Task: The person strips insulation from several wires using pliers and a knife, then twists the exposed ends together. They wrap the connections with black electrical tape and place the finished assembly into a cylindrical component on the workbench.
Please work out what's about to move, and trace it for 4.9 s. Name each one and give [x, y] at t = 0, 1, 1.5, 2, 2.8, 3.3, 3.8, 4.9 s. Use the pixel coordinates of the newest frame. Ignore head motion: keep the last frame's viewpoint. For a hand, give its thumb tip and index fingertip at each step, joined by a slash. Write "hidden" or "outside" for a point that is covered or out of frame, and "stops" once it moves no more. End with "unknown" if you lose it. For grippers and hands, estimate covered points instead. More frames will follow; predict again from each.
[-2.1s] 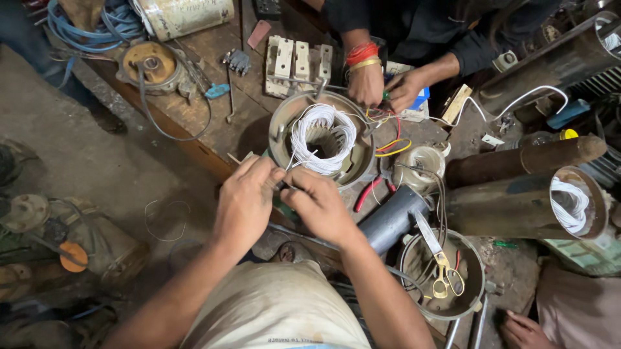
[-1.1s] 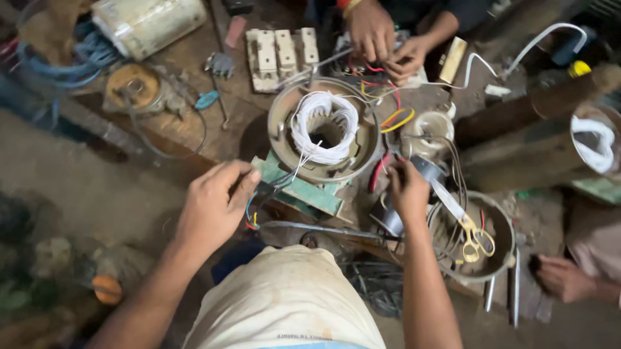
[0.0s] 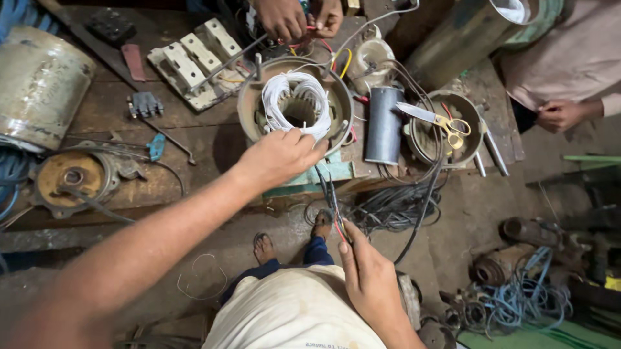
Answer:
black cable with coloured cores: [347, 240] [347, 249] [351, 250] [351, 246] [364, 251] [357, 249] [368, 253] [363, 250]
white winding lead wire: [286, 95] [286, 95] [286, 95] [286, 95] [322, 137] [367, 188] [317, 101] [392, 128]
left hand: [307, 156]/[319, 142] [309, 160]/[309, 158] [313, 172]/[332, 160] [324, 206]/[319, 201] outside outside [321, 72]/[316, 70] [347, 133]/[342, 122]
right hand: [342, 247]/[345, 225] [346, 250]/[353, 245] [347, 250]/[352, 246] [347, 250]/[351, 245] [355, 250]/[356, 240] stops

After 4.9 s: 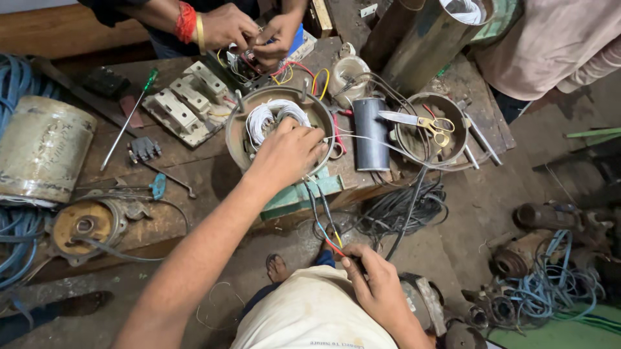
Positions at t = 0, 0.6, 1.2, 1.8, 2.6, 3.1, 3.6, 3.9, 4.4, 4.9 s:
black cable with coloured cores: [351, 260] [351, 263] [348, 241] [349, 251] [367, 221] [361, 174] stops
white winding lead wire: [364, 139] [319, 153] [323, 243] [319, 250] [330, 239] [347, 248] [313, 182] [308, 189] [334, 186] [351, 160]
left hand: [323, 150]/[317, 141] [308, 151]/[318, 133] [320, 198]/[308, 178] [311, 211]/[315, 185] [321, 207]/[307, 185] [330, 232]/[337, 221] [276, 158]/[268, 154] [272, 166]/[262, 164] [305, 187]/[309, 172] [318, 164]/[325, 148]
right hand: [346, 262]/[347, 253] [345, 264]/[346, 255] [341, 242]/[339, 232] [331, 249]/[341, 240] [331, 241]/[333, 244] [347, 232]/[349, 231] [366, 223]/[362, 221] [331, 142]/[330, 131] [314, 134]/[302, 133] [381, 93]/[385, 85]

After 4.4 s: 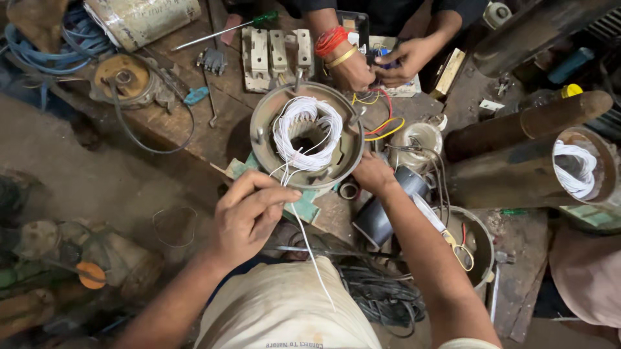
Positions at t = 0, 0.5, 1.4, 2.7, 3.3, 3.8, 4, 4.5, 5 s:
white winding lead wire: [300, 225] [336, 217] [341, 212] [329, 272] [322, 266] [320, 277] [315, 282] [310, 313] [316, 255]
dark flat knife blade: hidden [419, 172] [333, 216] [324, 262] outside [318, 258] [315, 261] [302, 291] [324, 301]
left hand: [281, 203]/[294, 195] [310, 195]/[327, 188] [319, 203]/[319, 191] [302, 251]/[288, 243] [291, 241]/[269, 232] [287, 250]/[274, 245] [283, 254]/[269, 241] [264, 278]/[264, 252] [287, 234]/[266, 218]
right hand: [352, 169]/[344, 160] [432, 186]/[441, 183] [336, 233]/[347, 205] [311, 276]/[327, 255] outside [293, 267]/[325, 238] [294, 265]/[320, 244] [289, 317]/[304, 283] [310, 310]/[329, 278]

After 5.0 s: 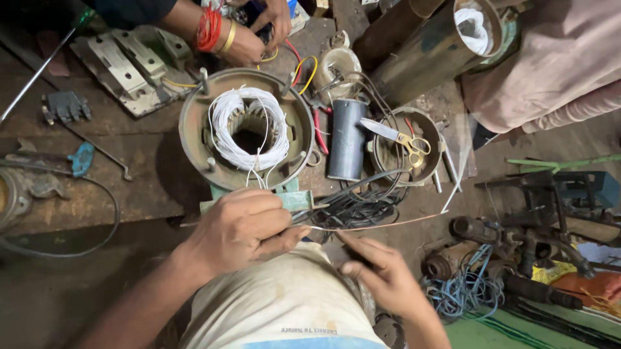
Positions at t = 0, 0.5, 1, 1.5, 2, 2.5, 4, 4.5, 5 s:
white winding lead wire: [340, 230] [372, 243] [361, 235] [355, 230] [356, 241] [360, 237] [335, 222] [348, 238] [301, 223]
dark flat knife blade: [351, 252] [336, 253] [491, 231] [337, 217] [390, 264] [339, 251] [495, 219] [319, 254] [409, 228]
left hand: [304, 231]/[275, 232] [312, 250]/[283, 244] [318, 239]/[284, 241] [319, 235]/[299, 237] [323, 242]/[298, 243] [322, 238]/[294, 234] [300, 238]/[271, 241] [285, 249]/[264, 247] [266, 223]/[249, 218]
right hand: [346, 267]/[342, 233] [333, 271]/[325, 244] [486, 240]/[483, 221] [335, 235]/[335, 199] [393, 240]/[380, 212] [347, 265]/[341, 226] [507, 236]/[492, 208] [326, 266]/[318, 243] [395, 226]/[383, 214]

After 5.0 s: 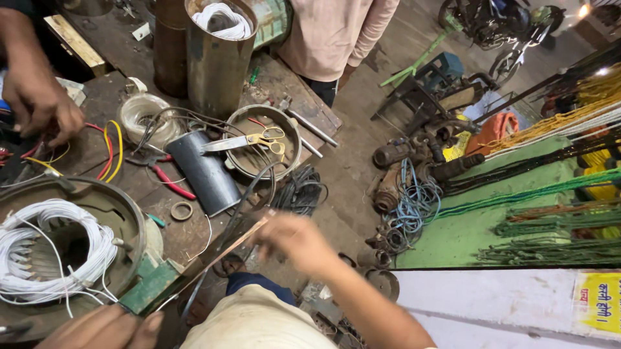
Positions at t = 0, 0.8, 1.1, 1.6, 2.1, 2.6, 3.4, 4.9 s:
white winding lead wire: [194, 279] [31, 307] outside outside [132, 321] [188, 255] [200, 236] [194, 235]
dark flat knife blade: [264, 225] [340, 134] [256, 191] [210, 175] [206, 253] [214, 265] [220, 236] [194, 214]
left hand: [153, 309]/[129, 319] [148, 300]/[131, 306] [124, 308]/[103, 317] outside [127, 325]/[109, 315] [197, 279]/[186, 285] [193, 261]/[181, 261] [195, 255]/[185, 261]
right hand: [266, 224]/[253, 220] [339, 148]/[326, 130] [256, 204]/[245, 187] [210, 179]/[196, 166] [216, 255]/[188, 250] [226, 259]/[197, 260] [247, 238]/[201, 228] [210, 229]/[182, 208]

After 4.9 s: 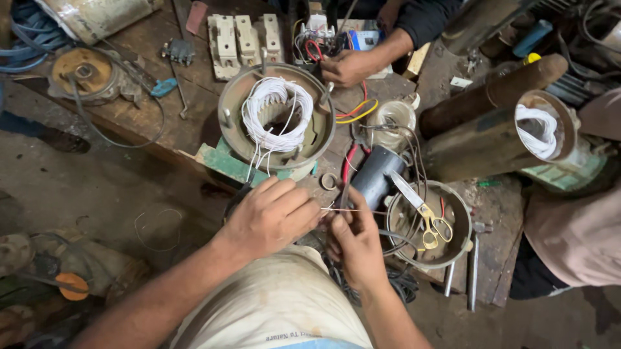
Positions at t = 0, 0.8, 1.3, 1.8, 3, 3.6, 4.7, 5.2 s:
black cable with coloured cores: [390, 235] [390, 235] [390, 235] [390, 235] [298, 254] [318, 251] [329, 247] [315, 250]
white winding lead wire: [328, 209] [323, 221] [239, 201] [280, 208] [283, 230] [268, 230] [269, 236] [271, 237]
dark flat knife blade: [343, 202] [415, 219] [342, 158] hidden hidden hidden hidden hidden
left hand: [316, 219]/[309, 213] [305, 223]/[317, 208] [318, 297]/[333, 294] [217, 231]/[218, 215] [232, 249]/[236, 246] [245, 257]/[247, 253] [254, 265]/[252, 255] [255, 265]/[257, 255]
right hand: [337, 220]/[344, 189] [413, 228]/[421, 211] [357, 164]/[348, 160] [324, 229]/[318, 224] [273, 259]/[284, 238] [268, 270]/[266, 267] [273, 253]/[282, 254] [256, 308]/[261, 314]

